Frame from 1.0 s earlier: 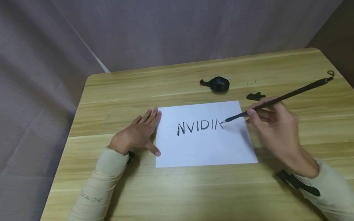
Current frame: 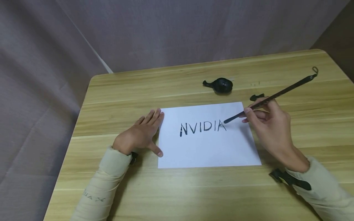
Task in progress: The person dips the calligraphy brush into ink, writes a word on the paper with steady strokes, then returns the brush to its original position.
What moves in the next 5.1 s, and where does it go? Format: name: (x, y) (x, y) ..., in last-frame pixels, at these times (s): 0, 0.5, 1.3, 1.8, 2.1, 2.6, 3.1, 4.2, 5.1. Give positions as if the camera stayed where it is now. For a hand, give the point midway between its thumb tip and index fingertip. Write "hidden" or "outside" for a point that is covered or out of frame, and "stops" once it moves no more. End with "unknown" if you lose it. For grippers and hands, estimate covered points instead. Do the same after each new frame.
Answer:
dark calligraphy brush: (268, 100) (267, 100) (272, 100) (286, 97) (296, 95) (288, 108) (266, 116) (258, 120) (258, 119)
right hand: (255, 108) (255, 109) (260, 108) (269, 103) (275, 99) (277, 99) (273, 108) (267, 115) (269, 115)

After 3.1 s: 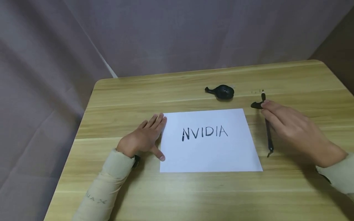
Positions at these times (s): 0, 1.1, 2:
dark calligraphy brush: (267, 121) (258, 125) (259, 125)
right hand: (273, 113) (267, 121) (270, 121)

